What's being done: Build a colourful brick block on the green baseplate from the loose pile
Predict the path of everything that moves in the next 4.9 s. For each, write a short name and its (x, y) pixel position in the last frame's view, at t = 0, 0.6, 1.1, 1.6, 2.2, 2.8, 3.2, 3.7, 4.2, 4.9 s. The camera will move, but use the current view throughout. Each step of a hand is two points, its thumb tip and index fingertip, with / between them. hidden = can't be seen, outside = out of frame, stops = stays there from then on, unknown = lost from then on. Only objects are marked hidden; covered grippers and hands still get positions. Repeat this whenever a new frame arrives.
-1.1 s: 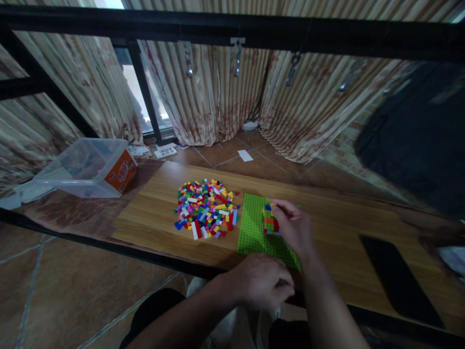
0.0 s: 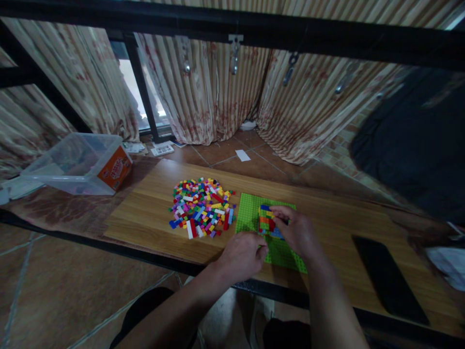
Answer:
long yellow brick: hidden hidden hidden hidden hidden hidden (252, 212) (264, 224) (295, 219) (285, 228)
left hand: (264, 249)/(263, 260) (265, 251)/(263, 261) (263, 249)/(262, 260) (263, 250)/(261, 259) (232, 218)/(237, 216) (214, 204)/(218, 206) (257, 213)/(253, 206) (270, 222)/(271, 219) (265, 214)/(264, 218) (261, 223)/(263, 223)
right hand: (276, 217)/(269, 209) (276, 217)/(267, 208) (281, 211)/(279, 205) (272, 213)/(275, 207) (272, 214)/(275, 209) (291, 207)/(287, 207) (290, 203)/(284, 201) (269, 224)/(263, 218) (298, 221)/(298, 218) (290, 230)/(288, 229)

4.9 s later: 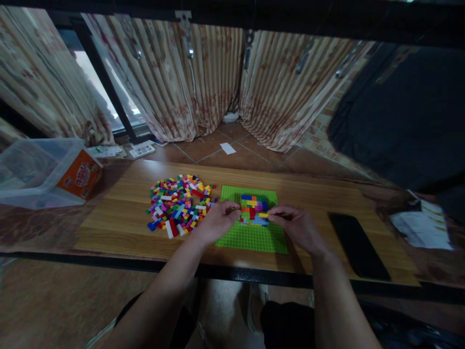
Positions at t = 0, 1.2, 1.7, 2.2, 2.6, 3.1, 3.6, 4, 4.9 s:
long yellow brick: (264, 215) (248, 219) stops
left hand: (241, 214)/(244, 214) (243, 218)/(244, 216) (242, 218)/(243, 214) (240, 213)/(243, 220) (246, 213)/(242, 214) (242, 212)/(240, 212) (194, 189)/(199, 190) (193, 189)/(196, 187) (194, 209)/(199, 209)
right hand: (268, 217)/(268, 216) (252, 220)/(251, 222) (251, 219)/(250, 222) (260, 211)/(258, 211) (270, 202)/(267, 204) (255, 205)/(254, 206) (208, 227)/(205, 212) (209, 224)/(202, 210) (214, 218)/(205, 210)

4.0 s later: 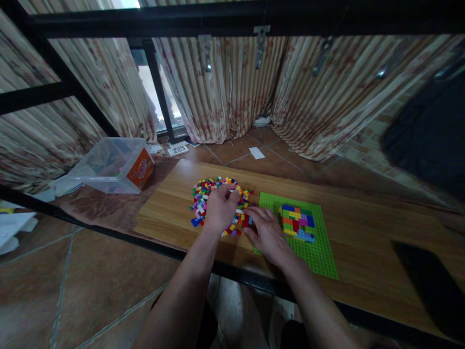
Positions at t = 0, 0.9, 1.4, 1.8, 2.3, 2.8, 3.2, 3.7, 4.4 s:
white brick: hidden hidden hidden (264, 209) (309, 221) (298, 227) stops
left hand: (237, 191)/(238, 189) (234, 210)/(237, 211) (234, 209)/(237, 210) (260, 210)/(262, 214) (279, 219)/(285, 220) (284, 221)/(286, 219) (293, 223)/(285, 216) (294, 224)/(285, 217) (293, 225)/(286, 221)
right hand: (247, 227)/(242, 212) (254, 222)/(246, 213) (257, 222)/(247, 215) (278, 213)/(271, 206) (315, 224)/(307, 222) (305, 229)/(300, 231) (303, 229)/(298, 231) (316, 222)/(312, 219) (302, 223)/(310, 215)

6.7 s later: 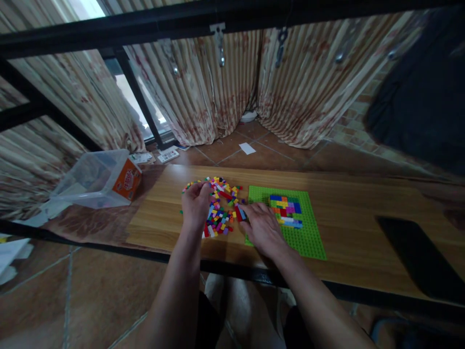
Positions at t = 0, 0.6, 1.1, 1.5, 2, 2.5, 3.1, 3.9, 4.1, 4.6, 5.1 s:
long red brick: (238, 213) (238, 213) (236, 211) (235, 209) (233, 206) (234, 205) (236, 203) (293, 221) (288, 218) (290, 219) (292, 220)
left hand: (210, 184)/(213, 184) (213, 187)/(214, 184) (215, 186)/(218, 185) (217, 187)/(220, 185) (221, 194)/(223, 193) (221, 198)/(226, 201) (231, 198)/(235, 194) (271, 211)/(270, 206) (276, 212)/(271, 204) (283, 214)/(275, 205) (282, 214)/(273, 204)
right hand: (243, 222)/(238, 207) (237, 220)/(235, 206) (238, 209)/(237, 212) (236, 217)/(233, 211) (236, 212)/(233, 208) (234, 209)/(231, 209) (242, 207)/(238, 207) (303, 223)/(299, 221) (296, 219)/(294, 219) (295, 219)/(294, 219) (300, 219)/(299, 217)

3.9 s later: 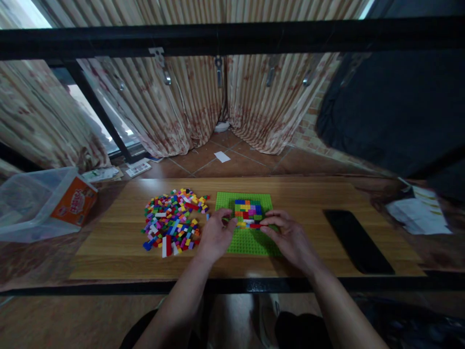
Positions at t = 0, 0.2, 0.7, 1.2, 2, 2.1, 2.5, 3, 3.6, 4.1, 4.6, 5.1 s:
tiny orange brick: hidden hidden hidden hidden hidden hidden hidden hidden hidden hidden (207, 208) (261, 210)
left hand: (235, 219)/(235, 214) (240, 220)/(237, 212) (247, 221)/(240, 212) (246, 221)/(238, 211) (247, 221)/(237, 211) (247, 221)/(237, 211) (246, 223)/(237, 212) (244, 239)/(240, 224) (178, 220)/(187, 218) (170, 216)/(178, 212) (186, 215)/(193, 212) (209, 216)/(215, 217)
right hand: (263, 227)/(260, 226) (258, 224)/(256, 224) (257, 224)/(257, 224) (260, 223)/(261, 221) (258, 220)/(262, 217) (258, 221)/(262, 218) (261, 218)/(264, 218) (248, 206)/(248, 207) (200, 222)/(190, 219) (195, 224)/(187, 224) (210, 210)/(205, 210) (261, 210)/(259, 210)

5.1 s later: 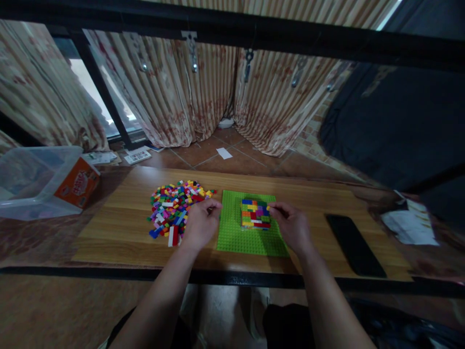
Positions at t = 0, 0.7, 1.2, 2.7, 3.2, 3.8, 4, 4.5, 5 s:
tiny orange brick: (269, 207) (258, 215) (257, 215) hidden hidden hidden hidden hidden hidden
tiny yellow brick: hidden hidden hidden hidden hidden hidden hidden (206, 203) (250, 211)
left hand: (218, 209)/(224, 211) (239, 219)/(244, 219) (238, 220)/(244, 221) (257, 236)/(258, 217) (218, 208)/(221, 200) (209, 205)/(214, 202) (207, 208)/(212, 203) (207, 205)/(211, 202) (251, 215)/(251, 217)
right hand: (270, 208)/(267, 207) (261, 214)/(256, 215) (259, 215)/(256, 215) (261, 214)/(259, 214) (265, 210)/(262, 210) (265, 210)/(260, 210) (265, 210)/(260, 210) (271, 206)/(265, 205) (257, 214)/(249, 209)

